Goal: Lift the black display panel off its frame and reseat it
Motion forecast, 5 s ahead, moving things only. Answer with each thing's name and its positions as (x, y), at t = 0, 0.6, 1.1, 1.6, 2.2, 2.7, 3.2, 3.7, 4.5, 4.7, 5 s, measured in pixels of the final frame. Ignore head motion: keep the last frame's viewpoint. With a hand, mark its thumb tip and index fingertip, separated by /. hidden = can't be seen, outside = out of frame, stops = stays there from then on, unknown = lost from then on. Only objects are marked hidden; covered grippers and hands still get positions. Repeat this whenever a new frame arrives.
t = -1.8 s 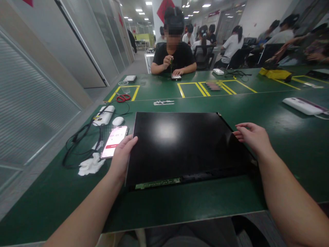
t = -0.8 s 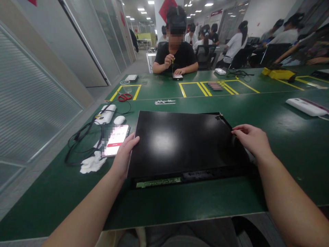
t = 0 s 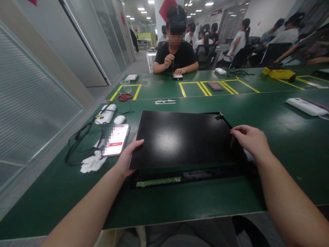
left hand: (145, 141)/(148, 136) (147, 141)/(149, 138) (147, 143)/(150, 142) (149, 143)/(150, 137) (148, 142)/(144, 130) (149, 143)/(145, 133) (150, 145)/(146, 135) (150, 146)/(146, 137) (145, 139)/(151, 140) (146, 140)/(152, 139) (146, 141)/(151, 142)

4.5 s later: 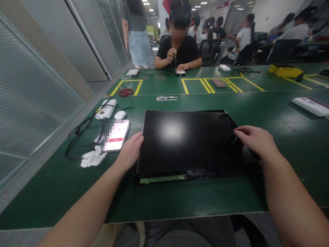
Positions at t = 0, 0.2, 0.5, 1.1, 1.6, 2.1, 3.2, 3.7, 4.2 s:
left hand: (146, 135)/(152, 136) (147, 136)/(153, 136) (147, 137)/(152, 138) (149, 141)/(152, 138) (149, 142)/(149, 137) (148, 142)/(148, 138) (148, 143)/(143, 135) (146, 141)/(151, 137) (148, 139)/(150, 129)

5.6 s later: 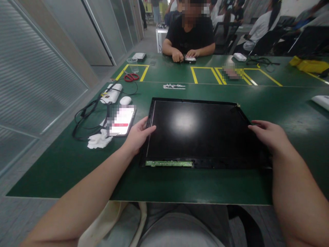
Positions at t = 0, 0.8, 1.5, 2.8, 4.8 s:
black display panel: (199, 130) (196, 127) (196, 127) (201, 122) (288, 108)
left hand: (157, 127)/(155, 117) (154, 126)/(149, 113) unknown
right hand: (248, 126)/(250, 123) (245, 127)/(247, 124) (245, 127)/(245, 126) (252, 120)/(249, 123) (319, 123)/(322, 125)

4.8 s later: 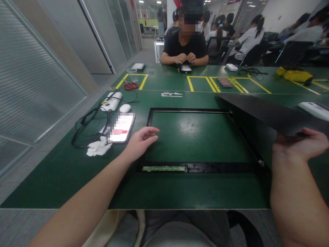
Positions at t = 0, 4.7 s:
black display panel: (275, 115) (181, 136)
right hand: (303, 128)/(306, 129) (245, 127)/(242, 125)

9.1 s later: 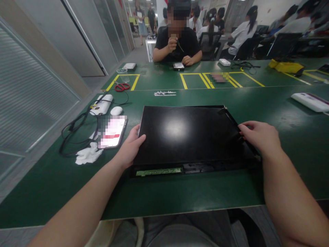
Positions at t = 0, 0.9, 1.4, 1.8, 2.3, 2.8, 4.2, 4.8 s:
left hand: (148, 136)/(144, 124) (150, 136)/(147, 124) (151, 136)/(147, 124) (148, 134)/(147, 122) (148, 140)/(143, 130) (148, 140)/(144, 131) stops

